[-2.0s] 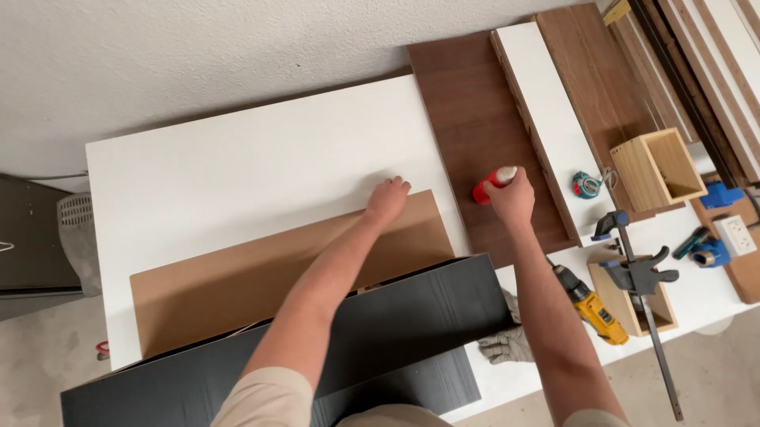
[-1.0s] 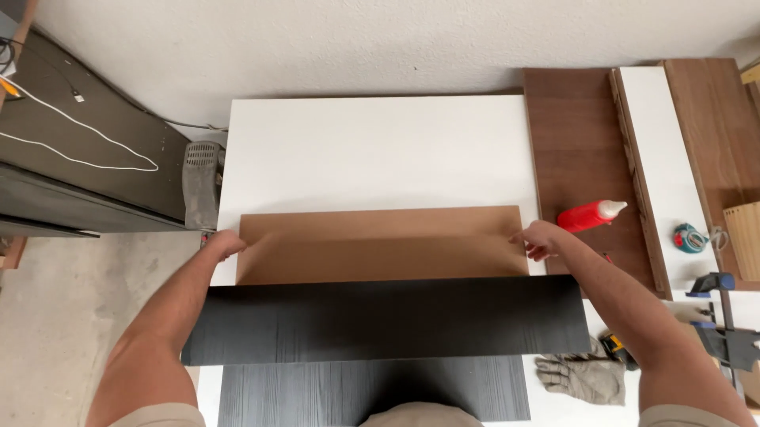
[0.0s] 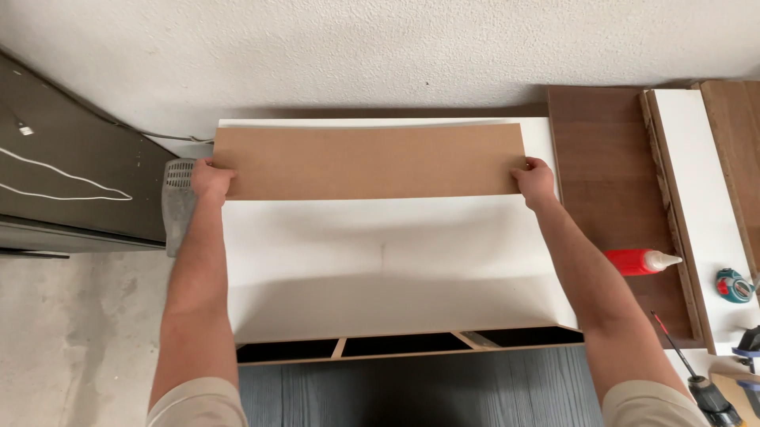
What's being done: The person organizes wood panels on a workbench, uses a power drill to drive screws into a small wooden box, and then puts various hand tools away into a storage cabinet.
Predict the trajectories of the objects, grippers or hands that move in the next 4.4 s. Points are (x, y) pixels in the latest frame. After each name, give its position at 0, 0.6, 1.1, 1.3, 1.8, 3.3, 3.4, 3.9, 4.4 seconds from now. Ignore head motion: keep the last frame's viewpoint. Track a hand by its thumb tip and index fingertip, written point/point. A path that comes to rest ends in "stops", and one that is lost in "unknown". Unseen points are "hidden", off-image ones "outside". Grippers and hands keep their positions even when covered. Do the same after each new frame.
thin light brown panel: (370, 161) (380, 197) stops
black three-compartment cabinet: (404, 380) (404, 380) (404, 380) (406, 381) (400, 318) (375, 148) stops
black door panel with hinges: outside outside outside outside outside outside outside outside (379, 348)
left hand: (233, 172)/(211, 163) (258, 217)/(255, 219) outside outside (236, 392)/(216, 419) (256, 196)/(254, 197) (247, 264)/(243, 266) outside (196, 366)/(182, 371)
right hand: (510, 170)/(526, 161) (498, 258)/(489, 254) outside (582, 420)/(578, 418) (561, 345)/(561, 343) (508, 184)/(496, 192) (495, 274)/(491, 276) outside (555, 342)/(569, 336)

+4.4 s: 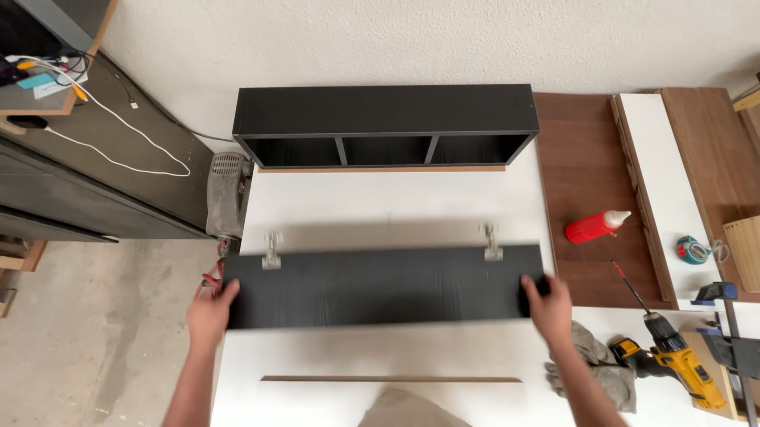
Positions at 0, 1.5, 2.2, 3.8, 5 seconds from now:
black door panel with hinges: (382, 286) (378, 103) stops
short metal drill bit: hidden hidden (442, 360) hidden (663, 383)
left hand: (238, 281)/(224, 292) (270, 118)/(266, 109) (426, 287)/(425, 274) unknown
right hand: (528, 278)/(542, 278) (404, 174)/(401, 170) (438, 369)/(446, 374) outside outside

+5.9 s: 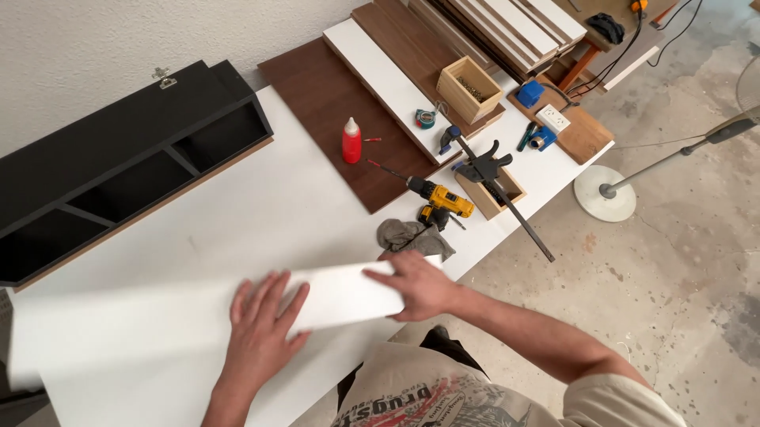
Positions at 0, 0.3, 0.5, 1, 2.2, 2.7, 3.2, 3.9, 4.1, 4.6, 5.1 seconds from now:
long white board: (226, 313) (367, 95) (429, 49) (471, 15) (428, 39) (422, 60) (430, 71) stops
wooden box of screws: (469, 89) (469, 89) (469, 89) (469, 89) (394, 132) (385, 223) (353, 274) (329, 289) (324, 294) stops
yellow cordless drill: (442, 199) (442, 199) (442, 199) (442, 199) (442, 199) (442, 199) (442, 199) (479, 214) (491, 257) (491, 270) (526, 267)
black and blue bar clamp: (483, 168) (483, 168) (483, 168) (483, 168) (483, 168) (483, 168) (483, 168) (483, 168) (483, 168) (488, 169) (560, 149)
long red-tipped driver bit: (387, 170) (387, 170) (387, 170) (387, 170) (387, 170) (387, 170) (387, 170) (435, 165) (449, 202) (432, 216) (463, 220)
left hand: (307, 333)/(301, 291) (337, 270)/(328, 255) (358, 312)/(337, 303) (435, 196)/(427, 200) (396, 153)/(390, 170) (390, 245)/(397, 263) (357, 296)/(362, 310) (327, 309)/(314, 309) (400, 274)/(391, 267) (488, 235)/(469, 246) (507, 241)/(513, 249)
right hand: (388, 317)/(366, 274) (470, 222)/(482, 166) (484, 153)/(501, 108) (502, 110)/(520, 76) (458, 105)/(471, 76) (443, 112)/(459, 89) (457, 158)/(453, 152) (476, 234)/(488, 206) (490, 275)/(499, 246) (527, 235)/(530, 228) (590, 213)/(589, 224)

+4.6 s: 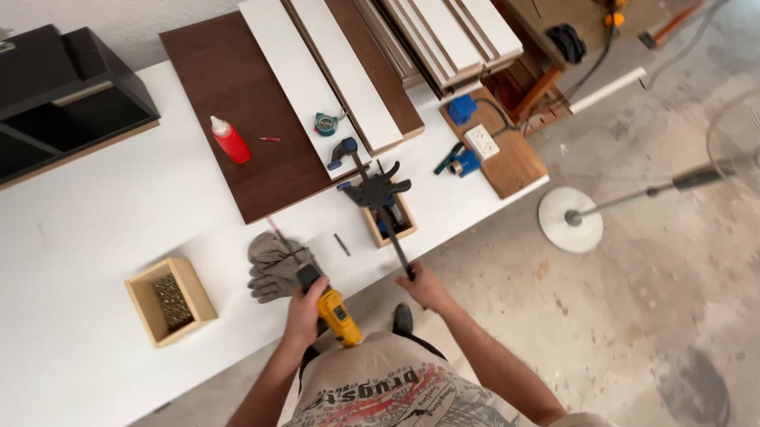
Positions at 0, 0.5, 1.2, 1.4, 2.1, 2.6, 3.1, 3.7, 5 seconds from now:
yellow cordless drill: (332, 311) (364, 316) (367, 298) (364, 296) (468, 269) (464, 237) (458, 230) (456, 226) (368, 303)
black and blue bar clamp: (375, 191) (463, 179) (560, 129) (610, 37) outside stops
long red-tipped driver bit: (283, 240) (304, 253) (321, 230) (312, 227) (397, 235) (426, 172) (430, 141) (410, 141) (380, 217)
left hand: (331, 273)/(324, 277) (352, 283)/(359, 292) (364, 272)/(369, 279) (360, 267)/(366, 273) (464, 241)/(460, 253) (474, 206)/(460, 212) (471, 192)/(460, 202) (452, 182)/(453, 192) (350, 266)/(366, 271)
right hand: (398, 273)/(410, 264) (481, 257)/(479, 268) (545, 214)/(544, 223) (602, 127)/(602, 133) (594, 48)/(601, 45) (530, 104)/(525, 99) (451, 181)/(457, 180) (457, 173)/(448, 168) (392, 202)/(397, 190)

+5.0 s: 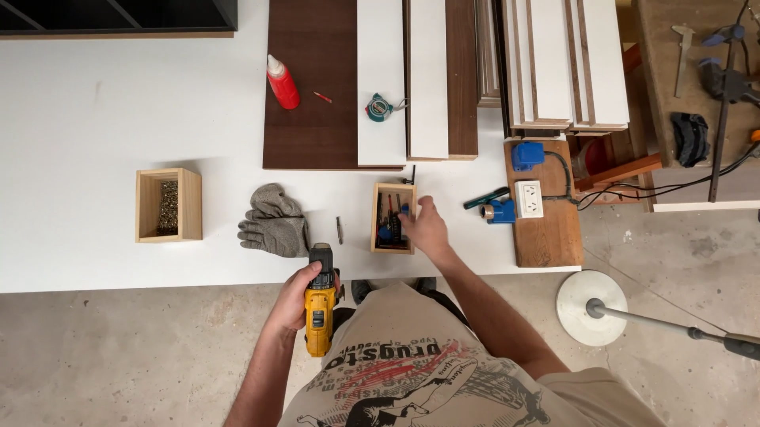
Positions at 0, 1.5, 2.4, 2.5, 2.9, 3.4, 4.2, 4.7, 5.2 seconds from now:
yellow cordless drill: (319, 306) (336, 289) (497, 250) (495, 249) (505, 241) (514, 237) (488, 250) (497, 248) (510, 224)
short metal drill bit: (340, 230) (340, 230) (341, 222) (349, 221) (417, 212) (450, 204) (426, 204) (470, 211) (511, 218)
left hand: (321, 264)/(336, 274) (327, 244)/(348, 258) (344, 233)/(337, 235) (347, 231)/(343, 230) (399, 207)/(404, 201) (437, 192)/(447, 190) (422, 181)/(438, 176) (451, 236)/(461, 212) (527, 235)/(532, 197)
right hand: (401, 216)/(413, 206) (382, 266)/(378, 251) (468, 265)/(478, 257) (466, 262)/(476, 252) (473, 250)/(469, 247) (475, 246)/(469, 252) (453, 250)/(457, 219) (479, 247)/(478, 222) (509, 236)/(489, 224)

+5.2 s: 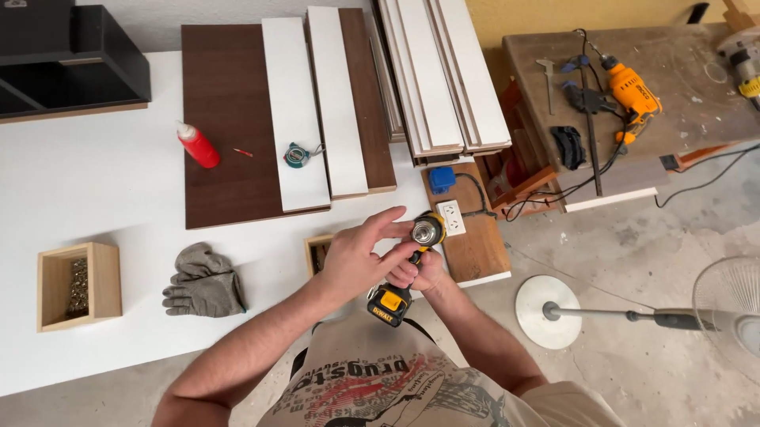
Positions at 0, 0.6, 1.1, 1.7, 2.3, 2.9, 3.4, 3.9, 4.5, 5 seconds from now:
yellow cordless drill: (422, 240) (426, 234) (403, 266) (402, 260) (377, 236) stops
wooden box of tools and bits: (321, 255) (321, 255) (321, 255) (321, 255) (321, 255) (339, 256) (332, 258) (335, 265) (311, 328) outside
short metal drill bit: (422, 234) (374, 244) hidden hidden (366, 182) stops
blue drilling jig: (426, 231) (426, 231) (426, 231) (426, 231) (426, 231) (423, 232) (420, 234) (418, 269) (305, 312) (211, 385)
dark green marker: (411, 220) (411, 220) (411, 220) (411, 220) (411, 220) (404, 228) (405, 199) (411, 260) hidden hidden
left hand: (414, 244)/(406, 208) (389, 251)/(379, 222) (362, 291)/(363, 276) (358, 235)/(368, 233) (355, 272)/(351, 260) (323, 287)/(314, 278) (326, 285)/(306, 303) (331, 294)/(320, 299) (308, 355)/(298, 354) (228, 413)/(219, 408)
right hand: (423, 252)/(404, 243) (414, 262)/(398, 254) (396, 266)/(389, 250) (389, 261)/(387, 239) (367, 240)/(366, 234) (406, 233)/(399, 221) (407, 211)/(408, 202) (420, 284)/(415, 259) (317, 318)/(303, 298) (212, 383)/(233, 346)

